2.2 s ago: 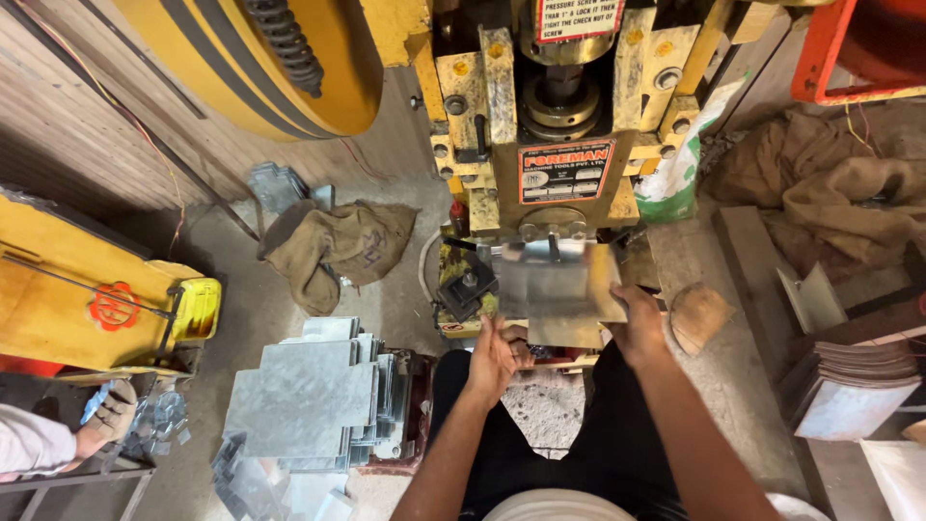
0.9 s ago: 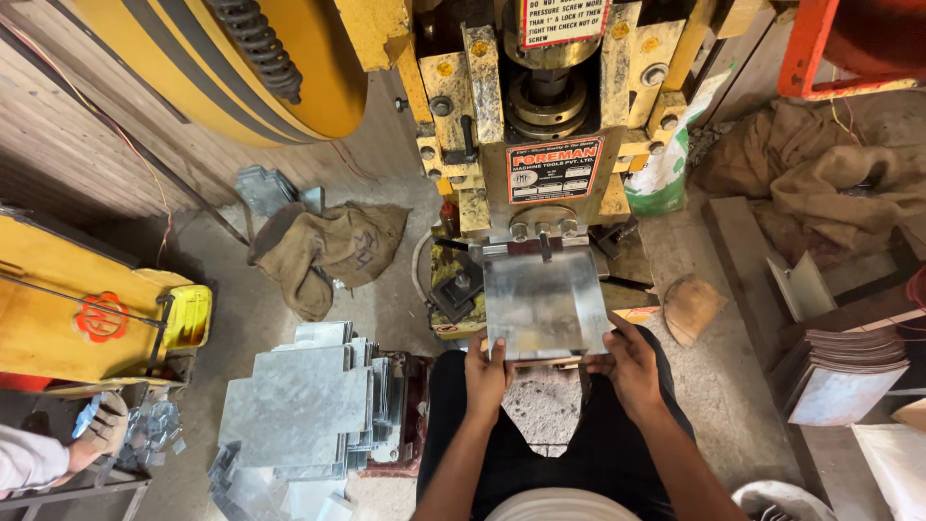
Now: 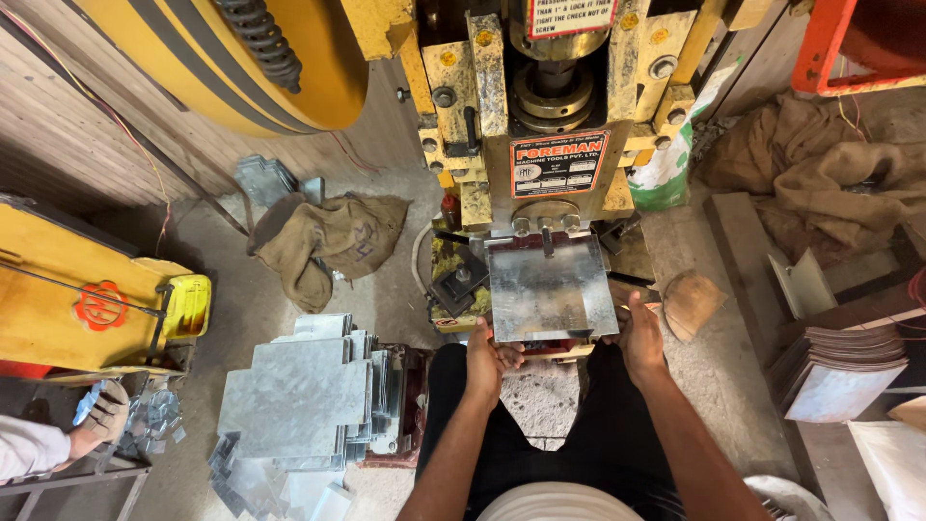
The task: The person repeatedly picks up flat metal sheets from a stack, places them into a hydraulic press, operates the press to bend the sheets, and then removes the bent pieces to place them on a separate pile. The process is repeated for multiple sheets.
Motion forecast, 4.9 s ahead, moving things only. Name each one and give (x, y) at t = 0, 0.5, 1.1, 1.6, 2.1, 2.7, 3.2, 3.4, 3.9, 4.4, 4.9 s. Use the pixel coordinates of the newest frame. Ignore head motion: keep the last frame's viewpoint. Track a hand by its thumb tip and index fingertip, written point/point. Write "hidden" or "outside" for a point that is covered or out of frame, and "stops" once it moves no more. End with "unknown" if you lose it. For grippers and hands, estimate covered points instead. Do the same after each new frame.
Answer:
notched galvanized metal sheet: (550, 291) (552, 277) (542, 279) (543, 275) (543, 265) (534, 277) (562, 313) (552, 262) (545, 253) (543, 255) (539, 276)
left hand: (476, 318)/(502, 327) (470, 306)/(524, 318) (506, 317)/(496, 303) (534, 341)/(544, 338) (548, 289)/(555, 304) (535, 304)/(542, 326) (467, 292)/(510, 303) (522, 316)/(497, 281) (503, 291)/(491, 265) (503, 287)/(483, 282) (508, 307)/(468, 280)
right hand: (637, 291)/(604, 289) (623, 258)/(592, 264) (565, 322)/(558, 323) (565, 314)/(557, 317) (589, 314)/(567, 322) (634, 286)/(594, 293) (615, 301)/(607, 277) (580, 297)/(606, 259) (574, 279)/(598, 241) (574, 281)/(596, 252) (600, 274)/(591, 259)

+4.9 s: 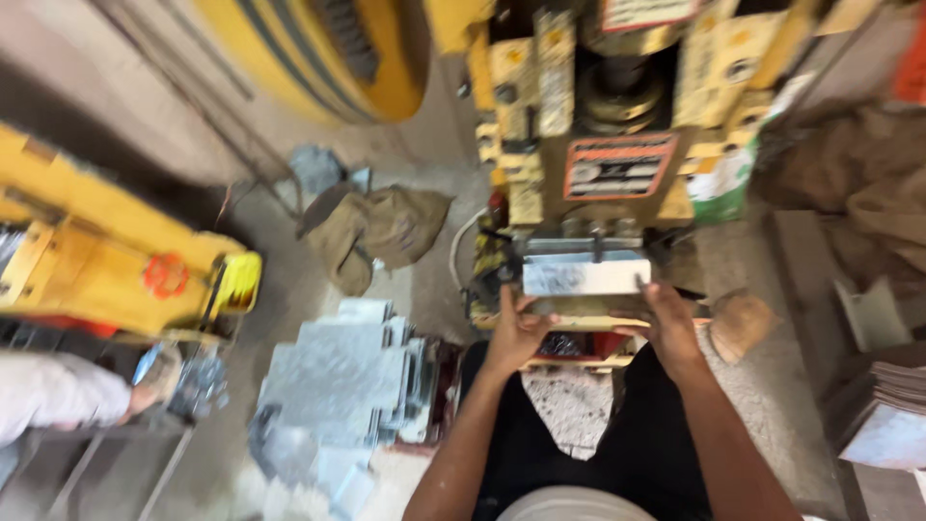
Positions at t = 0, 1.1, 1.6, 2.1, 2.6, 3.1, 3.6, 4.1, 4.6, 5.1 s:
notched galvanized metal sheet: (331, 379) (318, 386) (273, 371) (589, 375) (600, 314) (594, 314) (597, 285) (582, 313) (581, 301) (593, 301)
left hand: (551, 313)/(513, 282) (302, 368)/(264, 361) (240, 400)/(228, 395) (556, 379)/(551, 386) (539, 339)/(545, 341) (531, 330)/(542, 333) (507, 307)/(540, 302) (577, 362)/(580, 342) (531, 326)/(539, 331) (537, 331)/(547, 331)
right hand: (651, 290)/(642, 274) (498, 398)/(481, 399) (577, 379)/(561, 382) (679, 361)/(633, 353) (655, 342)/(657, 314) (667, 324)/(656, 312) (686, 286)/(643, 288) (603, 447)/(577, 438) (647, 333)/(640, 324) (678, 332)/(644, 329)

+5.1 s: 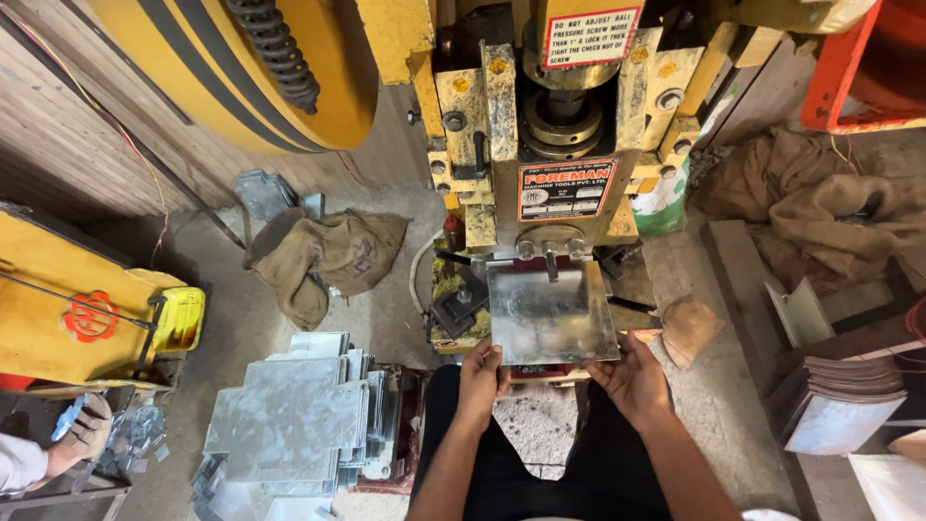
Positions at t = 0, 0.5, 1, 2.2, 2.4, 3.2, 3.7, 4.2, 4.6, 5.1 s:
notched galvanized metal sheet: (551, 311) (552, 312) (551, 305) (547, 301) (546, 290) (575, 383) (550, 292) (547, 284) (553, 279) (547, 335)
left hand: (500, 346)/(509, 344) (480, 338)/(505, 346) (479, 336)/(517, 334) (540, 384)/(553, 392) (541, 355)/(552, 360) (519, 357)/(528, 357) (520, 331)/(502, 302) (514, 317)/(493, 287) (524, 312)/(487, 280) (502, 386)/(502, 374)
right hand: (633, 334)/(601, 333) (641, 326)/(600, 329) (608, 296)/(598, 298) (565, 339)/(554, 345) (578, 346)/(565, 346) (639, 334)/(602, 330) (579, 325)/(607, 282) (579, 315)/(603, 280) (578, 303)/(610, 267) (602, 323)/(602, 313)

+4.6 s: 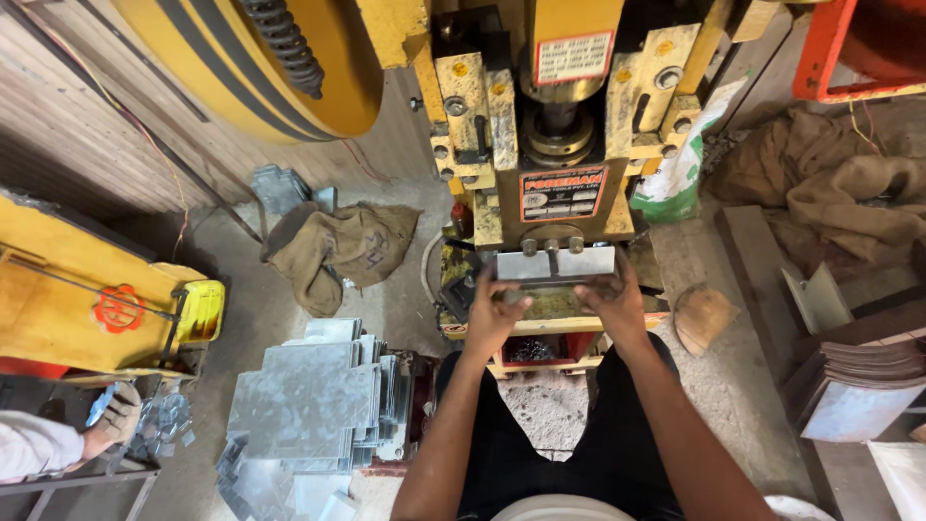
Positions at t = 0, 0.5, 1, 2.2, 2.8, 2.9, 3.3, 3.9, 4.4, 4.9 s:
notched galvanized metal sheet: (556, 269) (550, 324) outside hidden hidden hidden hidden hidden hidden hidden
notched galvanized metal sheet: (302, 401) (302, 401) (302, 401) (374, 368) (587, 355) (582, 341) (551, 315) (552, 308) (554, 296) (551, 312)
left hand: (527, 302)/(491, 271) (507, 375)/(507, 364) (457, 354)/(473, 352) (328, 395)/(326, 390) (514, 367)/(510, 356) (493, 351)/(495, 343) (502, 349)/(505, 347) (476, 331)/(508, 338) (472, 327)/(501, 310) (532, 357)/(513, 317)
right hand: (581, 292)/(614, 256) (606, 312)/(606, 302) (393, 502)/(372, 511) (571, 380)/(562, 392) (642, 381)/(623, 376) (631, 374)/(615, 364) (598, 341)/(590, 326) (628, 308)/(606, 299) (618, 289)/(608, 285) (607, 384)/(595, 381)

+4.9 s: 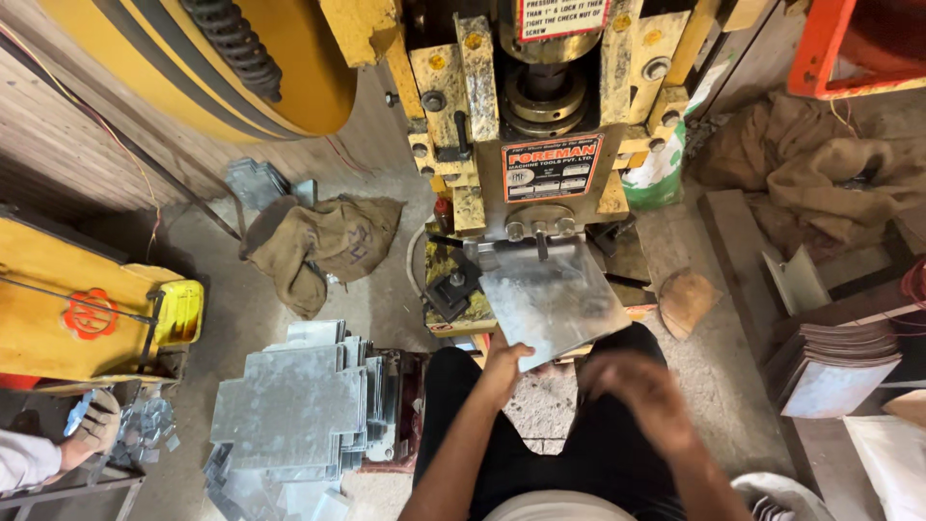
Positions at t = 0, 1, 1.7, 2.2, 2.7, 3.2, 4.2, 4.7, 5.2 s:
notched galvanized metal sheet: (550, 302) (550, 295) (551, 282) (545, 276) (547, 279) (579, 345) (547, 260) (556, 276) (499, 335)
left hand: (532, 348)/(512, 309) (473, 319)/(509, 332) (516, 321)/(515, 312) (512, 327)/(508, 314) (541, 315)/(546, 317) (545, 350)/(559, 358) (507, 295)/(487, 277) (517, 315)/(497, 281) (529, 383)/(530, 375)
right hand: (607, 375)/(596, 371) (638, 294)/(613, 301) (582, 321)/(581, 315) (568, 315)/(562, 319) (603, 327)/(578, 326) (652, 328)/(604, 326) (575, 291)/(602, 260) (597, 281)/(598, 266) (575, 326)/(555, 340)

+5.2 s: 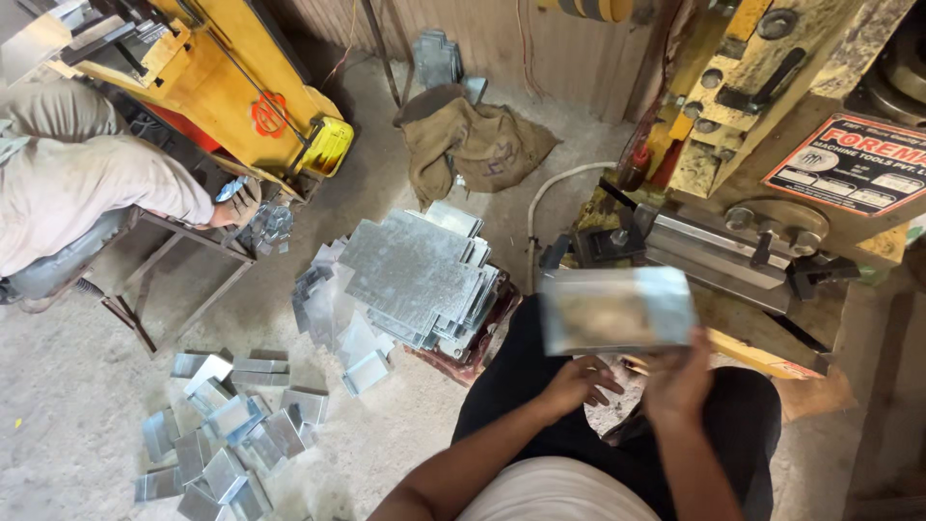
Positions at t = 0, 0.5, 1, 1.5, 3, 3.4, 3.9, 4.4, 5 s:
notched galvanized metal sheet: (407, 269) (407, 269) (355, 275) (652, 378) (715, 283) (732, 311) (702, 299) (689, 290) (711, 279)
left hand: (605, 368)/(608, 361) (442, 263)/(414, 239) (322, 273)/(307, 277) (603, 369)/(603, 371) (588, 284)/(617, 299) (615, 299)/(653, 309) (625, 312)/(620, 290) (603, 302)/(616, 299) (586, 275)/(621, 291)
right hand: (696, 339)/(665, 342) (555, 360)/(536, 366) (651, 382)/(631, 379) (734, 392)/(669, 384) (797, 352)/(753, 333) (761, 348)/(755, 335) (753, 364)/(763, 348) (731, 354)/(734, 335) (792, 319)/(746, 309)

